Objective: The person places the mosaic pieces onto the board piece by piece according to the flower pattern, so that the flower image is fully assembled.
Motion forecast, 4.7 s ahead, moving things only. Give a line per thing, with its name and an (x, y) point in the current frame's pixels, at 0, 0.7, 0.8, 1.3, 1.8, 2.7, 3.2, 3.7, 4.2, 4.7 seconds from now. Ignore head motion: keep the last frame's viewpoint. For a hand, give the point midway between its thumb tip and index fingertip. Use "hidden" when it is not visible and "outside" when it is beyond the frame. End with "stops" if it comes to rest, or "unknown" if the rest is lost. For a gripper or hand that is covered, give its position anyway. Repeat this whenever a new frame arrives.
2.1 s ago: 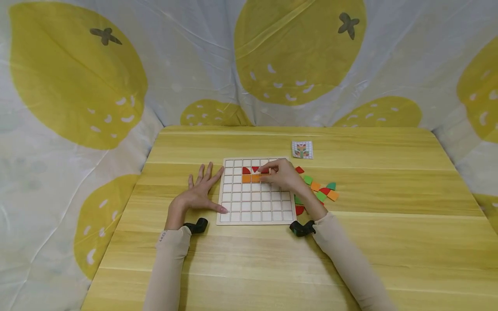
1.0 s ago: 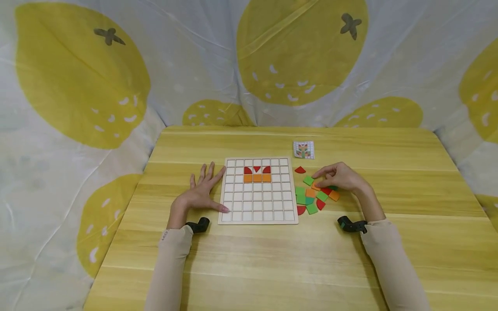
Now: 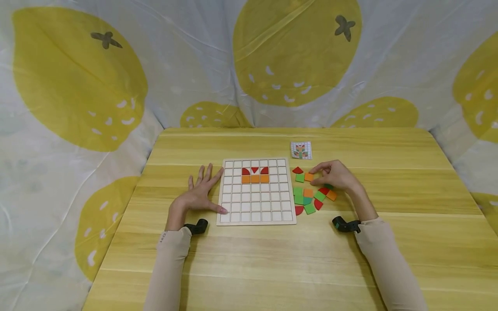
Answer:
orange square tile: (309, 177) (289, 177) (279, 180) (256, 187) stops
right hand: (307, 180) (285, 178) (276, 181) (252, 188) (252, 188) (289, 178) (310, 182) (323, 183) (322, 178) (325, 179)

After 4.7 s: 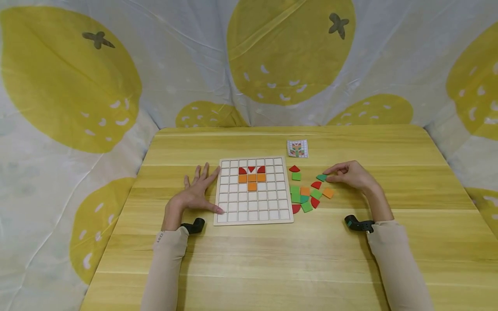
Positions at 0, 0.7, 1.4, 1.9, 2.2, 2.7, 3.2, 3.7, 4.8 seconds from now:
teal quarter-circle tile: (321, 177) (314, 179) (313, 180) (308, 177) (289, 177) (265, 186) (263, 185) stops
right hand: (321, 177) (316, 181) (309, 182) (304, 179) (283, 179) (259, 186) (258, 186) (259, 183) (302, 192)

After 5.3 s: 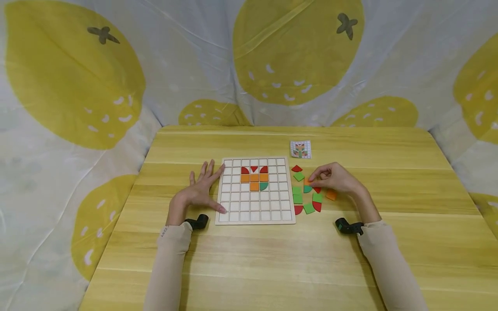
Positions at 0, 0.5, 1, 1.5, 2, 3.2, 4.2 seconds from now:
teal quarter-circle tile: (307, 189) (306, 189) (306, 191) (305, 192) (306, 186) (288, 182) (246, 185)
right hand: (305, 186) (301, 187) (301, 191) (300, 193) (303, 188) (286, 184) (243, 188)

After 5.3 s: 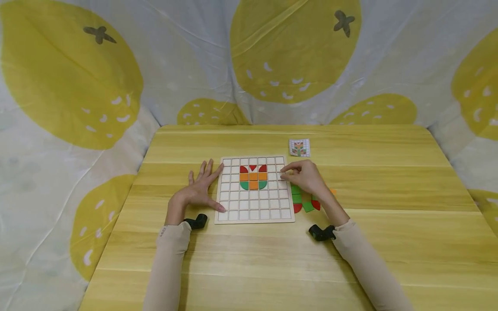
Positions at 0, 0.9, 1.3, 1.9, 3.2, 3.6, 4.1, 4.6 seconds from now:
green square tile: hidden (297, 175) (295, 176) (297, 174) (256, 193) stops
right hand: (276, 175) (295, 176) (293, 177) (294, 176) (252, 194) (250, 195) (254, 191) (288, 175)

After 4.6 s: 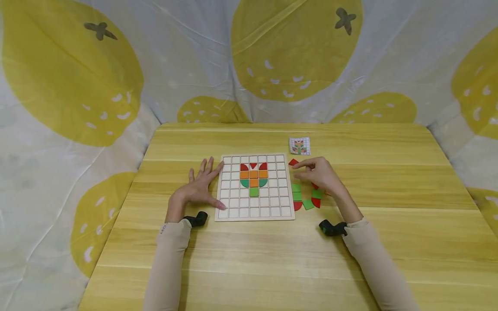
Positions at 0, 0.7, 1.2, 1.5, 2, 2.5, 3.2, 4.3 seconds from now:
red quarter-circle tile: (293, 162) (293, 162) (293, 162) (294, 165) (296, 171) (297, 172) (269, 187) (264, 192)
right hand: (289, 173) (298, 165) (291, 162) (292, 166) (298, 176) (294, 174) (266, 190) (261, 194)

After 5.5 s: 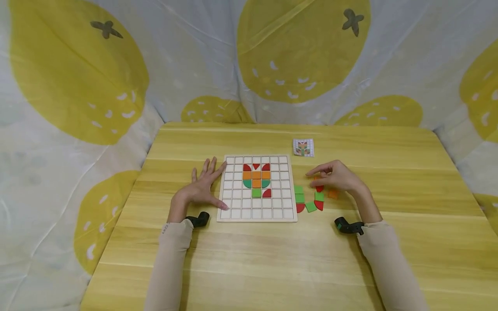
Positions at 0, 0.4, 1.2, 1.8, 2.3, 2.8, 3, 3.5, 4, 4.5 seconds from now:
green square tile: (299, 189) (301, 183) (298, 178) (279, 192) stops
red quarter-circle tile: (319, 188) (319, 188) (319, 188) (319, 188) (319, 188) (319, 188) (319, 188) (319, 188) (319, 187) (309, 188)
right hand: (305, 181) (300, 181) (295, 181) (276, 194) (275, 194) (278, 189) (291, 181) (317, 183) (314, 186) (305, 187)

